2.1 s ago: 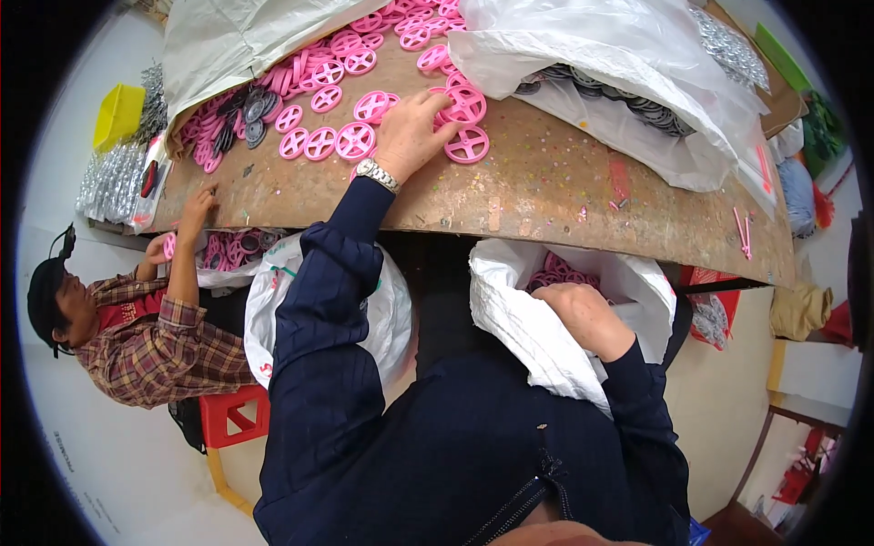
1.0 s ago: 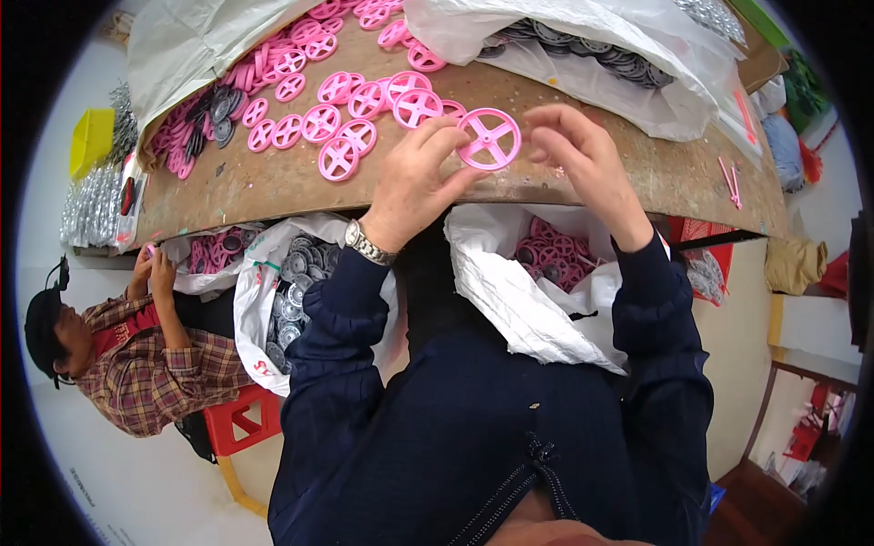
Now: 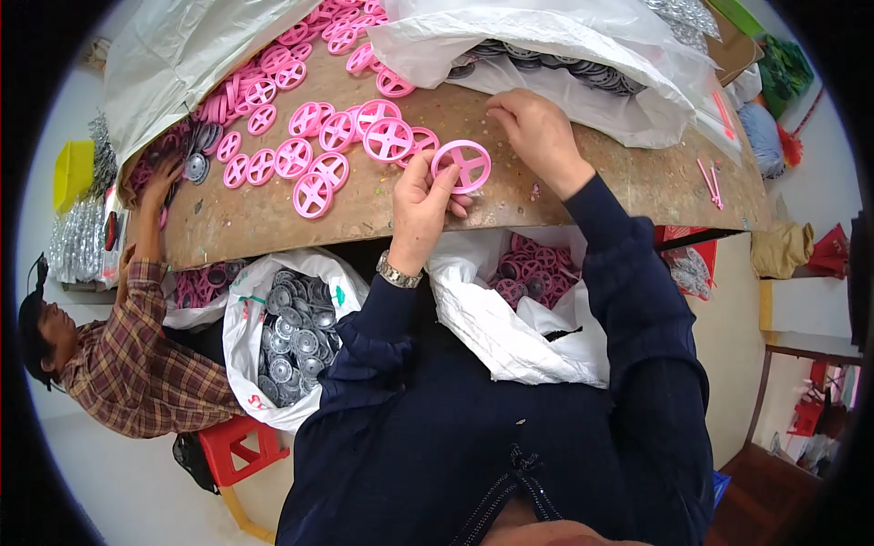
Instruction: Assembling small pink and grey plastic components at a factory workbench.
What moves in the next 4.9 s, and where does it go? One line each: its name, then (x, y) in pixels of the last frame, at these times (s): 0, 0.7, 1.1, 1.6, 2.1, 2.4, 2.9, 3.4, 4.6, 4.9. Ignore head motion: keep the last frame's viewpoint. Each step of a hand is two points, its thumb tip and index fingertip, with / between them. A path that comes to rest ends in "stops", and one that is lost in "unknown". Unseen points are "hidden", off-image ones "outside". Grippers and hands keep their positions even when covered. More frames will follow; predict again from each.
pink plastic spoked wheel: (462, 167) (466, 171) (464, 172) (462, 169) (456, 159) (475, 159) (489, 176) (508, 194) (531, 211) (546, 285)
grey plastic hubcap disc: hidden hidden hidden (464, 75) (500, 108) (493, 157) (490, 183) (509, 202) (530, 215) (546, 287)
left hand: (452, 169)/(453, 159) (455, 174)/(457, 163) (455, 174)/(457, 164) (453, 172)/(455, 160) (451, 161)/(452, 153) (469, 163)/(470, 151) (482, 187)/(485, 170) (499, 201)/(504, 187) (507, 217)/(495, 170) (420, 150)/(381, 113)
right hand: (495, 112)/(493, 105) (472, 74)/(463, 65) (457, 84)/(462, 69) (472, 88)/(471, 78) (525, 96)/(519, 101) (518, 145)/(515, 147) (518, 168)/(515, 154) (524, 187)/(520, 182) (542, 223)/(538, 208) (567, 269)/(568, 250)

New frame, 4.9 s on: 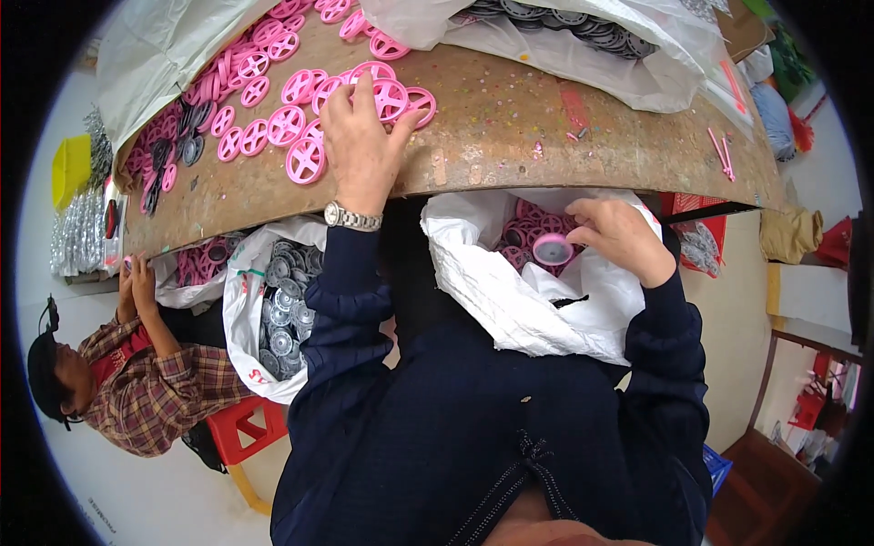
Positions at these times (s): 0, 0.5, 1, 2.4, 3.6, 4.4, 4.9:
pink plastic spoked wheel: (385, 100) (393, 101) (455, 131) (456, 134) (450, 133) (466, 135) (500, 170)
grey plastic hubcap disc: hidden hidden hidden hidden (588, 65) (562, 78) (542, 146)
left hand: (416, 111)/(373, 76) (417, 109)/(375, 74) (475, 155)/(445, 93) (476, 158)/(443, 98) (473, 155)/(436, 93) (491, 161)/(445, 83) (514, 195)/(496, 108)
right hand: (573, 234)/(574, 214) (565, 142)/(555, 126) (534, 16)/outside (513, 26)/(520, 5) (587, 58)/(600, 41) (583, 84)/(583, 75) (551, 135)/(554, 105)

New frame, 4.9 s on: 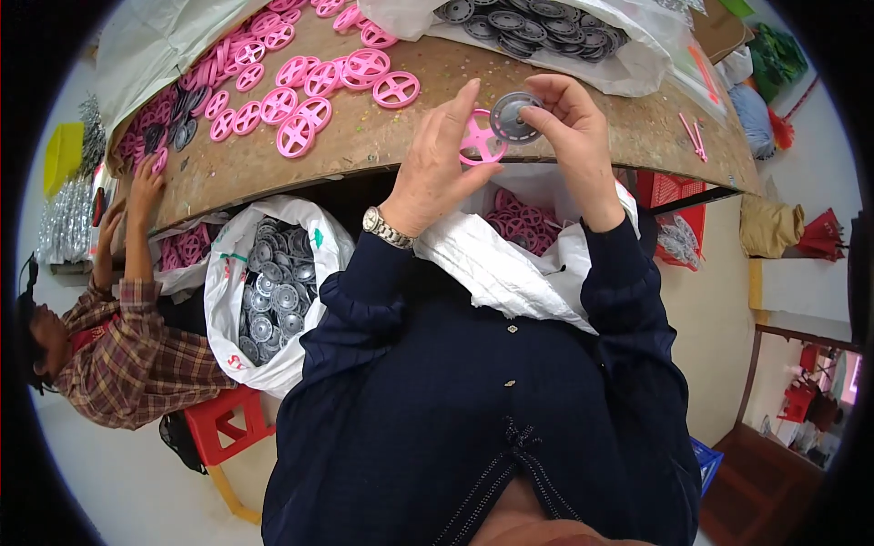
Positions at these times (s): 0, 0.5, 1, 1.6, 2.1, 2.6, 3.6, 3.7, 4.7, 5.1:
pink plastic spoked wheel: (479, 138) (492, 161) (502, 155) (514, 161) (520, 159) (516, 155) (532, 190) (534, 196) hidden hidden
grey plastic hubcap disc: (518, 117) (498, 158) (509, 156) (515, 168) (519, 167) (516, 159) (533, 193) (535, 200) hidden hidden
pink plastic spoked wheel: (396, 90) (396, 90) (396, 90) (396, 90) (396, 90) (396, 90) (396, 90) (396, 90) (464, 115) (463, 110)
left hand: (492, 165)/(475, 80) (491, 185)/(496, 104) (501, 178)/(477, 113) (502, 171)/(508, 153) (512, 164)/(513, 149) (511, 174)/(508, 136) (482, 151)/(474, 119) (469, 140)/(460, 110) (425, 102)/(435, 101) (453, 107)/(459, 100)
right hand: (526, 107)/(529, 81) (508, 143)/(510, 138) (524, 145)/(529, 136) (526, 162)/(520, 146) (529, 157)/(525, 148) (522, 163)/(520, 145) (537, 192)/(532, 181) (540, 197)/(535, 186) (493, 106)/(483, 87) (488, 92)/(485, 84)

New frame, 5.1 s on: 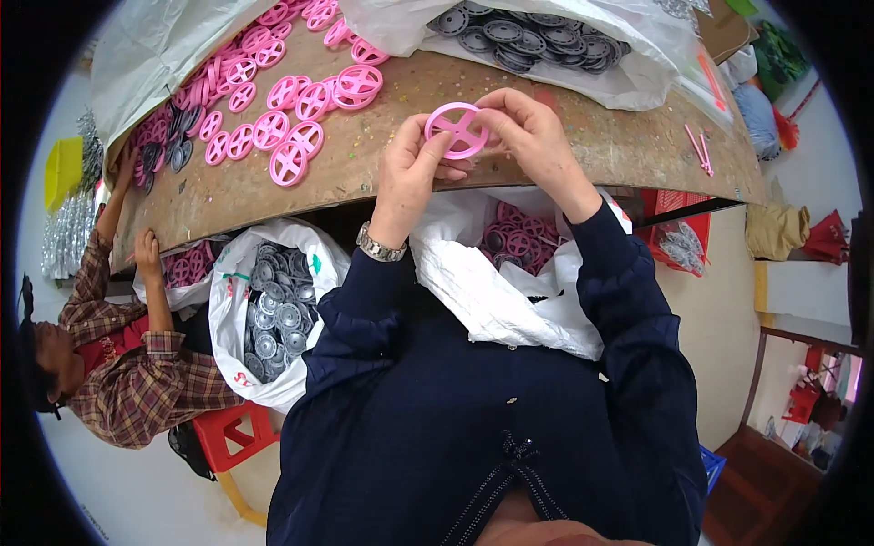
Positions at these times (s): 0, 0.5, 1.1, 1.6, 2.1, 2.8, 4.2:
pink plastic spoked wheel: (457, 131) (442, 127) (450, 125) (472, 136) (485, 152) (491, 157) hidden
grey plastic hubcap disc: hidden hidden (509, 73) (474, 140) (486, 160) (492, 161) hidden
pink plastic spoked wheel: (359, 82) (359, 82) (359, 82) (359, 82) (359, 82) (359, 82) (444, 133)
left hand: (445, 132)/(452, 123) (425, 124)/(435, 121) (436, 125)/(445, 123) (462, 142)/(467, 127) (474, 151)/(480, 143) (485, 177)/(483, 142) (463, 153)/(425, 92)
right hand: (482, 114)/(479, 104) (536, 55)/(533, 39) (527, 67)/(531, 67) (494, 130)/(503, 125) (499, 153)/(493, 139) (495, 165)/(494, 149) (523, 48)/(526, 40)

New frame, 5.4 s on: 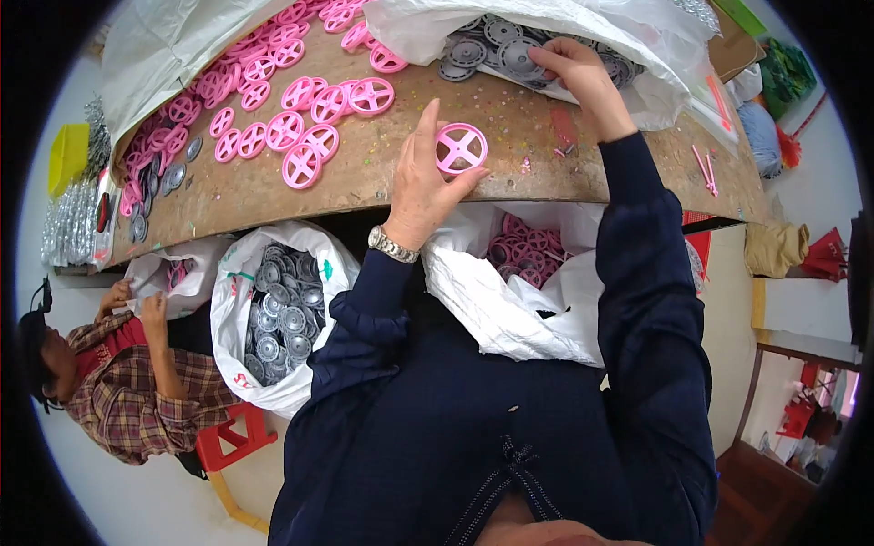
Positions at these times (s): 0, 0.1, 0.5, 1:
pink plastic spoked wheel: (460, 149) (466, 148) (489, 164) (494, 155)
grey plastic hubcap disc: (522, 59) (519, 84) (487, 159) (493, 156)
left hand: (485, 173)/(436, 101) (485, 174)/(436, 100) (500, 189)/(475, 105) (486, 163)/(486, 141)
right hand: (532, 50)/(537, 63) (530, 73)/(536, 82) (495, 146)/(507, 151) (509, 148)/(512, 131)

